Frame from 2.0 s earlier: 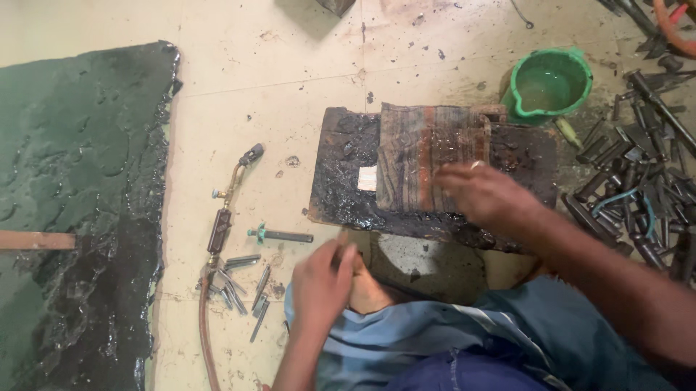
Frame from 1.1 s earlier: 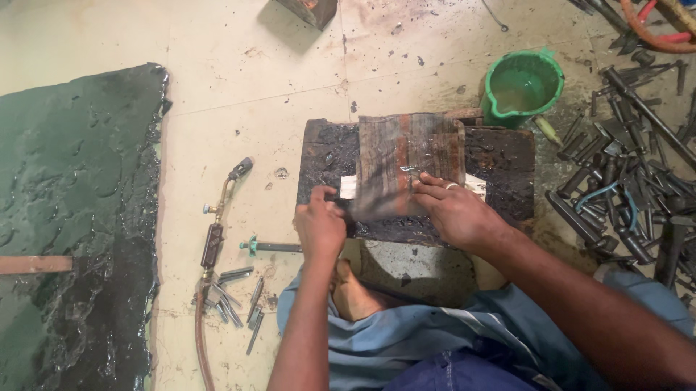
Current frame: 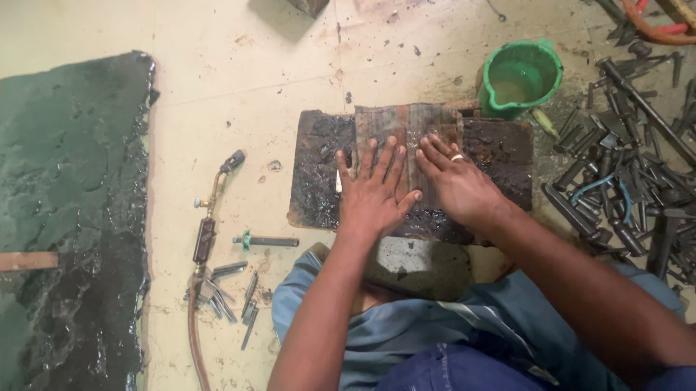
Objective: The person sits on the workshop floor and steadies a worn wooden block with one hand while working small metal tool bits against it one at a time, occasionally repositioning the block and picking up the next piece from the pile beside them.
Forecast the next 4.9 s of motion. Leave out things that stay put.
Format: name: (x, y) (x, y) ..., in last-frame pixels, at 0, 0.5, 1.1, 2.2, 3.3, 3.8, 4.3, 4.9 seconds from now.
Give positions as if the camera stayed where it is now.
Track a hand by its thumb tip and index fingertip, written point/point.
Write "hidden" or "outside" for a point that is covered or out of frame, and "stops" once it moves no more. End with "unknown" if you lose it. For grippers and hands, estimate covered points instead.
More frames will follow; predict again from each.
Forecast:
left hand: (421, 189)/(403, 140) (387, 226)/(359, 179) (335, 367)/(294, 348) (345, 355)/(301, 340) (344, 349)/(306, 331) stops
right hand: (444, 178)/(416, 142) (465, 153)/(442, 133) (496, 97)/(506, 85) (395, 198)/(402, 141) (372, 179)/(379, 127) (391, 170)/(409, 110) (377, 195)/(391, 132) (396, 192)/(418, 129)

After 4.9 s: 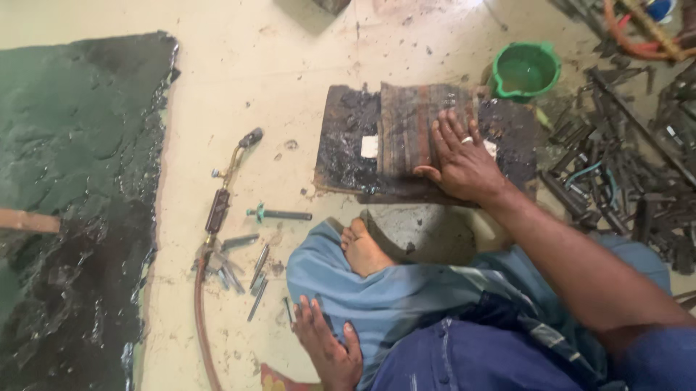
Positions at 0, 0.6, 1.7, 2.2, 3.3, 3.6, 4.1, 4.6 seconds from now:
left hand: (347, 324)/(312, 301) (345, 325)/(310, 303) (344, 324)/(309, 302) (346, 323)/(310, 301) (347, 322)/(310, 300) (345, 323)/(311, 300) (348, 315)/(318, 287) (458, 154)/(437, 103)
right hand: (408, 171)/(431, 115) (397, 158)/(419, 100) (398, 148)/(422, 95) (403, 165)/(426, 109) (406, 175)/(424, 122) (397, 178)/(411, 123) (397, 164)/(412, 110) (416, 165)/(417, 108)

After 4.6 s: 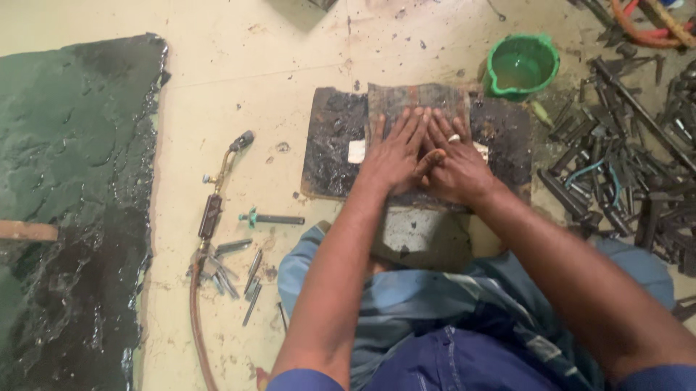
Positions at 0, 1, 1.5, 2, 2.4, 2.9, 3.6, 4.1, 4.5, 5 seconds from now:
left hand: (452, 155)/(430, 101) (448, 154)/(421, 109) (450, 159)/(417, 108) (448, 170)/(419, 111) (439, 182)/(416, 131) (412, 199)/(393, 151) (398, 187)/(377, 135) (380, 198)/(366, 149) (421, 188)/(409, 135) (415, 194)/(404, 128)
right hand: (409, 167)/(409, 107) (414, 159)/(417, 103) (415, 165)/(416, 105) (418, 177)/(428, 118) (422, 193)/(431, 134) (406, 205)/(406, 149) (379, 207)/(387, 142) (363, 222)/(369, 152) (402, 204)/(424, 138) (403, 206)/(425, 134)

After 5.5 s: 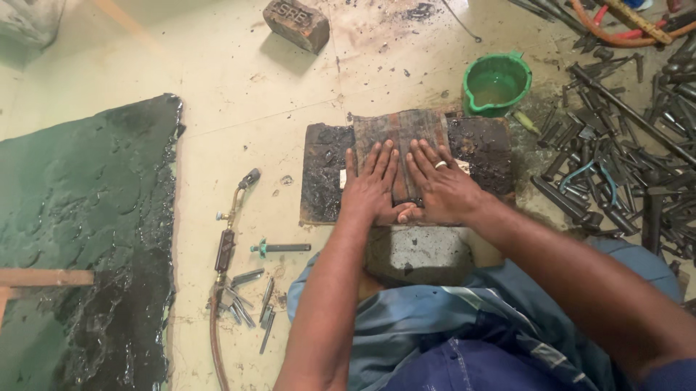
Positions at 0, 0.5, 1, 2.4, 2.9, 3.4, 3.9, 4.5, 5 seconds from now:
striped cloth: (402, 155) (402, 155) (402, 155) (402, 155) (402, 155) (408, 167) (404, 177) (396, 174) (396, 174)
black tar-coated wooden board: (407, 171) (407, 171) (407, 171) (407, 171) (408, 170) (415, 179) (411, 191) (407, 186) (407, 186)
left hand: (415, 209)/(395, 150) (418, 210)/(399, 153) (419, 207)/(397, 148) (312, 180)/(278, 165) (319, 200)/(310, 200) (338, 239)/(331, 230) (339, 255)/(322, 247) (436, 145)/(421, 107) (436, 155)/(420, 116)
right hand: (395, 222)/(409, 149) (404, 225)/(408, 153) (399, 226)/(397, 142) (501, 192)/(519, 123) (594, 220)/(623, 196) (597, 219)/(618, 207) (600, 220)/(616, 211) (588, 231)/(605, 215) (584, 233)/(596, 222)

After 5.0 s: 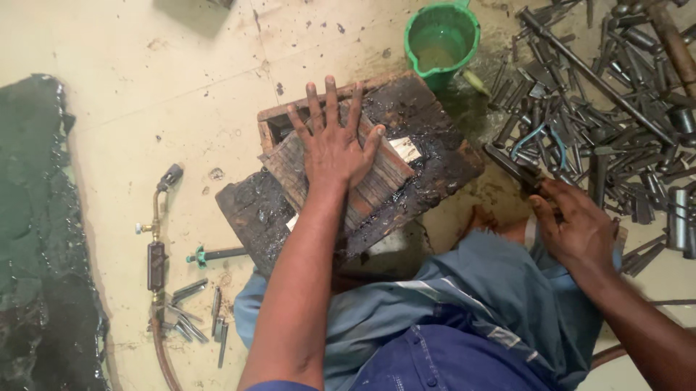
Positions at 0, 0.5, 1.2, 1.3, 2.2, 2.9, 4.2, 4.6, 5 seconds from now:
left hand: (382, 128)/(360, 84) (426, 138)/(407, 91) (377, 139)/(359, 96) (377, 139)/(359, 94) (398, 157)/(383, 106) (383, 155)/(365, 107) (409, 159)/(399, 109) (379, 155)/(365, 111) (381, 155)/(367, 111)

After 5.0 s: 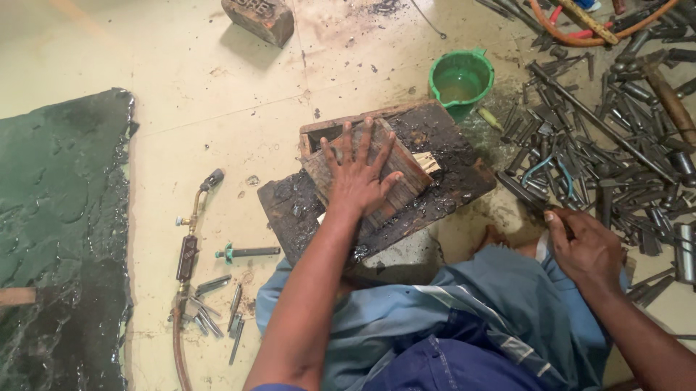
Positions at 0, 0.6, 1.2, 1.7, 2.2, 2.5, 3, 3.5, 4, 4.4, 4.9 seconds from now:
left hand: (402, 176)/(393, 136) (404, 181)/(394, 144) (402, 178)/(388, 140) (389, 180)/(375, 159) (380, 182)/(377, 164) (377, 178)/(377, 159) (376, 172)/(374, 154) (376, 168)/(374, 162) (378, 163)/(372, 164) stops

